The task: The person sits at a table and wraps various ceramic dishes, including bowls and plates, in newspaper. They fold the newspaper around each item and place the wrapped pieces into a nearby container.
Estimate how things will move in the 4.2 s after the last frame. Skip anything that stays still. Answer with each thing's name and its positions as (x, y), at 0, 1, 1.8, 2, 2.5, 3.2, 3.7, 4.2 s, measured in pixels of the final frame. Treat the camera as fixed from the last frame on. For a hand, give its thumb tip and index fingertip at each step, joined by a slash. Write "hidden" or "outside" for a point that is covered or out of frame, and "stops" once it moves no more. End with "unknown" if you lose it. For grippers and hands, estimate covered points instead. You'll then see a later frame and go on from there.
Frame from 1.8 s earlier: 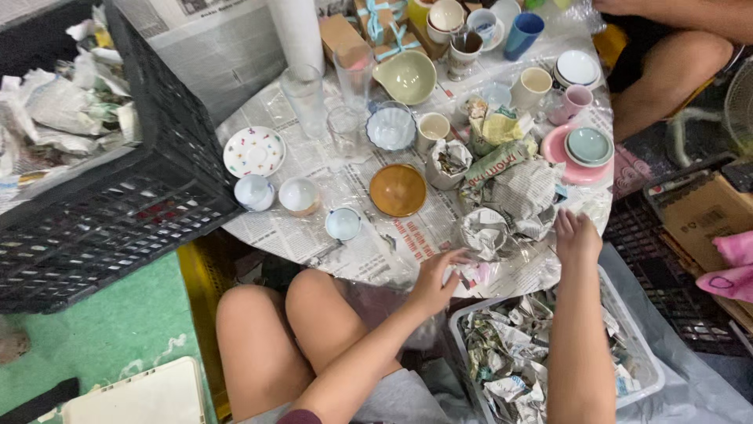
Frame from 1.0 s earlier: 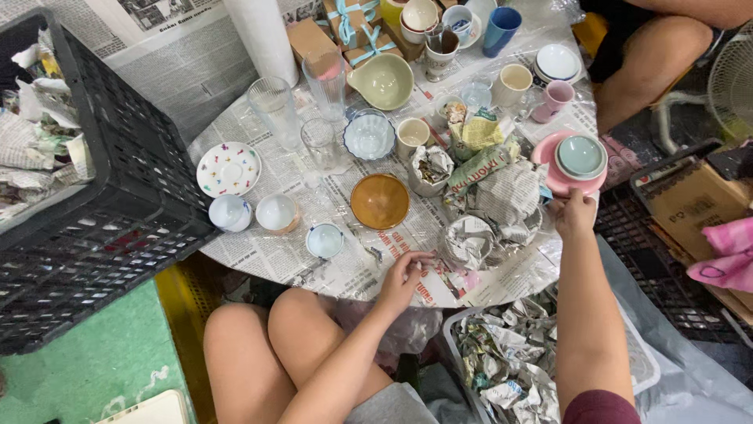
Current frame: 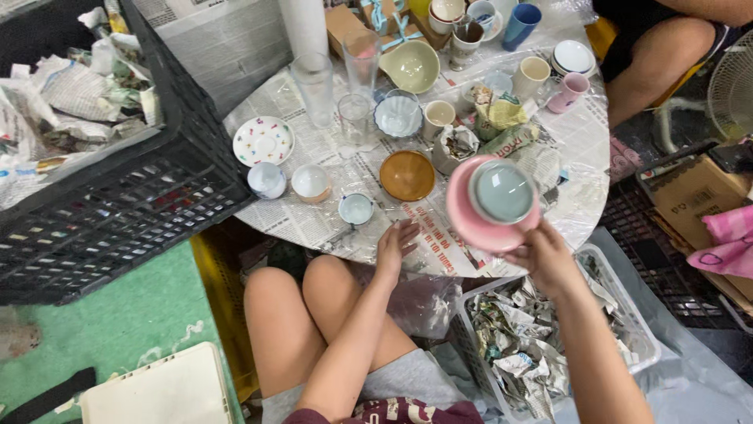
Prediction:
pink plate stacked with blue-green bowls: (494, 203) (429, 237) (424, 216) stops
amber brown bowl: (407, 175) (399, 169) (389, 159) stops
newspaper sheet with red headline: hidden hidden hidden hidden (578, 309) (509, 298) (367, 269) (340, 252)
left hand: (397, 221)/(413, 219) (395, 182)/(406, 186) (424, 232)/(396, 205) (462, 275)/(453, 245) (477, 307)/(485, 304) (496, 313)/(486, 280) (367, 278)/(372, 257) (321, 271)/(306, 255)
right hand: (530, 231)/(526, 217) (452, 261)/(451, 259) (450, 241)/(462, 242) (471, 270)/(487, 261) (572, 315)/(605, 296) (514, 314)/(534, 297) (385, 315)/(378, 281) (354, 270)/(358, 266)

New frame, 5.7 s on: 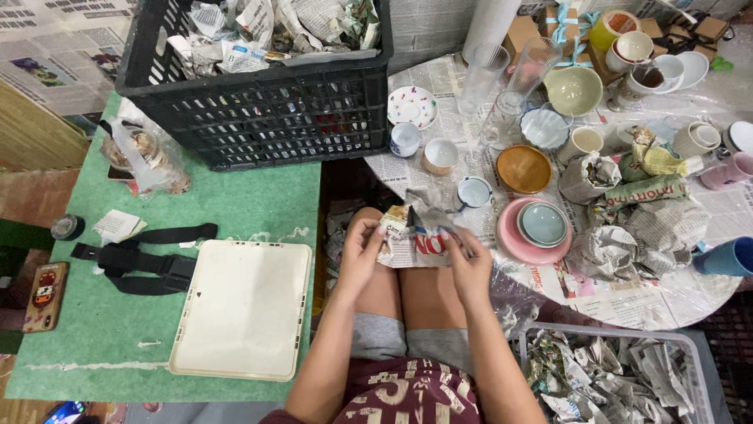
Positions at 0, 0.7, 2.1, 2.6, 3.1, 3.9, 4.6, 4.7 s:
newspaper sheet with red headline: (418, 236) (406, 236) (421, 247) (392, 212) (405, 236) (404, 240) stops
left hand: (383, 229)/(384, 227) (350, 223)/(352, 223) (383, 223)/(369, 215) (380, 226)/(360, 212) (343, 237)/(332, 232) (431, 260)/(412, 225) stops
right hand: (446, 238)/(445, 229) (465, 218)/(464, 203) (498, 216)/(478, 212) (439, 250)/(445, 230) (477, 233)/(470, 230) (457, 218)/(473, 198) (485, 150)/(490, 140) (490, 148)/(496, 138)

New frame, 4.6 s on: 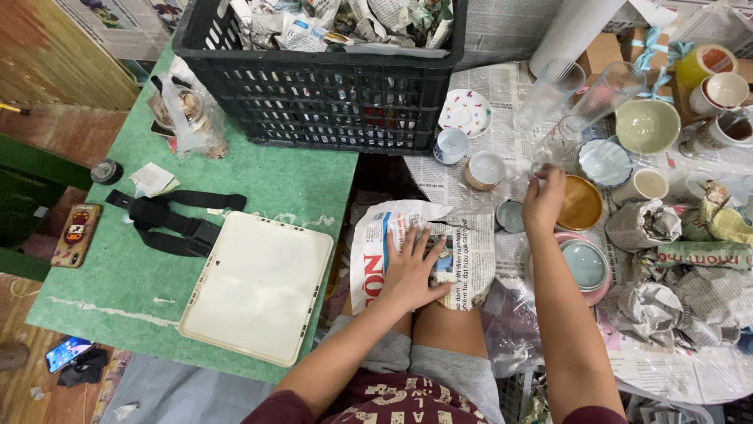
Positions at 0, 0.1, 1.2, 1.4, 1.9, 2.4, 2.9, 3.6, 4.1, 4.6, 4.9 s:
newspaper sheet with red headline: (424, 256) (423, 256) (418, 254) (428, 246) (441, 244) (447, 247) (450, 246) (417, 243) (416, 237) stops
small clear glass: (546, 163) (547, 168) (414, 235) hidden hidden hidden hidden hidden hidden hidden hidden
left hand: (452, 287)/(441, 237) (452, 286)/(442, 237) (374, 254)/(376, 247) (394, 250)/(398, 240) (412, 264)/(429, 237) (409, 263)/(432, 235) (411, 262)/(432, 239) (410, 274)/(405, 259) (401, 277)/(408, 255) (405, 254)/(405, 230) (405, 251)/(404, 233)
right hand: (534, 176)/(543, 167) (541, 176)/(550, 168) (408, 237)/(423, 218) (421, 234)/(428, 217) (424, 263)/(443, 233) (436, 268)/(446, 253) (415, 279)/(437, 262) (424, 281)/(431, 257) (427, 270)/(426, 250) (425, 266)/(430, 243) (428, 263)/(428, 238)

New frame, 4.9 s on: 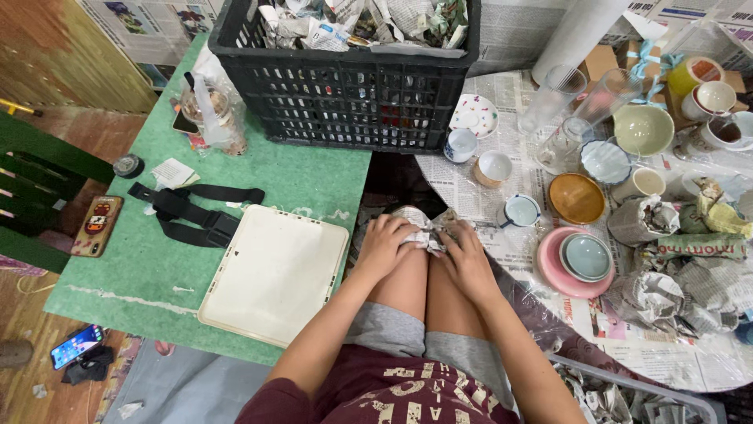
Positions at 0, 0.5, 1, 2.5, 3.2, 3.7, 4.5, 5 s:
newspaper sheet with red headline: (425, 232) (427, 231) (422, 229) (442, 243) (458, 240) (463, 236) (466, 241) (474, 249)
left hand: (418, 246)/(416, 229) (420, 228)/(411, 210) (419, 222)/(414, 217) (453, 262)/(413, 229) (454, 239)/(460, 222) (474, 237)/(473, 215) (485, 248)/(486, 226) (461, 263)/(443, 233)
right hand: (440, 257)/(441, 233) (436, 254)/(433, 233) (428, 252)/(432, 220) (447, 236)/(449, 236) (452, 237)/(450, 228) (448, 229)/(453, 217) (462, 232)/(452, 214) (459, 228)/(461, 223)

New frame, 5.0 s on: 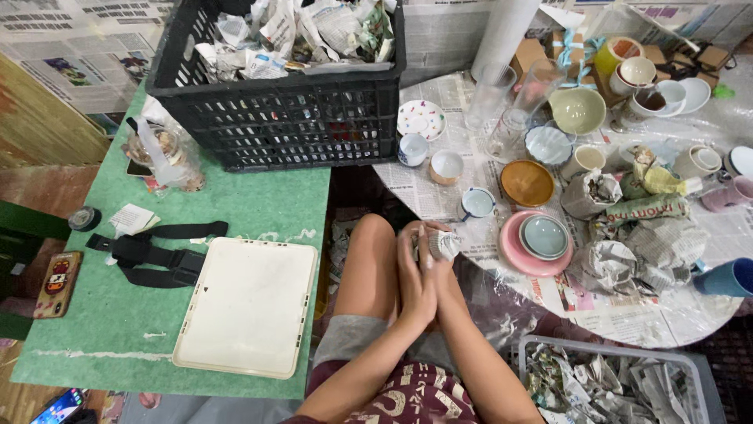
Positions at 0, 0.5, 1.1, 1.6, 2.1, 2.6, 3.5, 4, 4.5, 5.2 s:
newspaper sheet with red headline: (439, 245) (446, 244) (447, 242) (439, 240) (446, 231) (460, 219) (555, 240) (646, 188) (630, 190) (629, 203)
left hand: (427, 260)/(407, 235) (424, 251)/(411, 225) (429, 240)/(422, 236) (435, 250)/(437, 235) (439, 257)/(434, 231) (450, 250)/(442, 229) (546, 263)/(523, 212) (520, 271)/(524, 246) (499, 264)/(503, 247) (479, 234)/(460, 197)
right hand: (422, 228)/(423, 222) (427, 231)/(424, 228) (446, 228)/(437, 226) (458, 227)/(445, 223) (438, 219)/(432, 215) (452, 237)/(461, 218) (558, 243)/(571, 233) (628, 200)/(656, 183) (620, 206)/(639, 200) (569, 237)/(579, 215)

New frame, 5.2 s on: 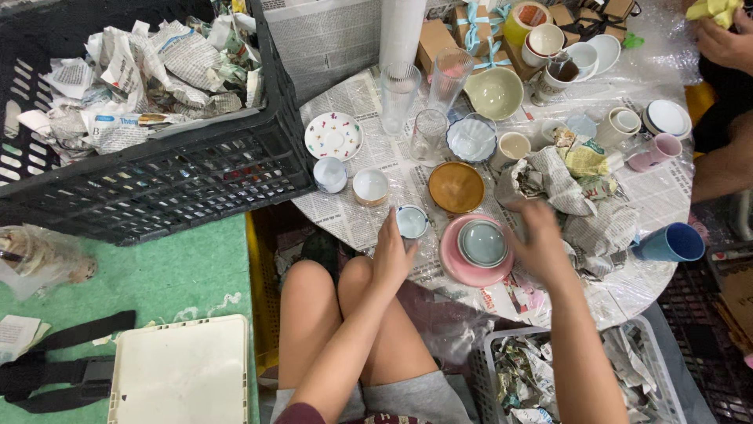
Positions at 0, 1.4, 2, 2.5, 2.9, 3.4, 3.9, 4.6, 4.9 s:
crumpled newspaper sheet with blue patch: hidden hidden hidden (545, 358) (561, 363) (599, 391) (568, 374) (403, 282) (411, 274)
left hand: (419, 241)/(391, 207) (480, 304)/(487, 281) (469, 303)/(477, 281) (461, 299)/(468, 277) (463, 301)/(468, 277) (469, 315)/(472, 281) (478, 320)/(485, 309) (389, 292)/(387, 293) (363, 288)/(364, 284)
right hand: (506, 230)/(512, 205) (578, 363)/(586, 363) (608, 391)/(626, 378) (522, 359)/(529, 349) (574, 364)/(591, 367) (658, 387)/(667, 388) (577, 340)/(612, 342) (443, 301)/(443, 297) (457, 295)/(457, 291)

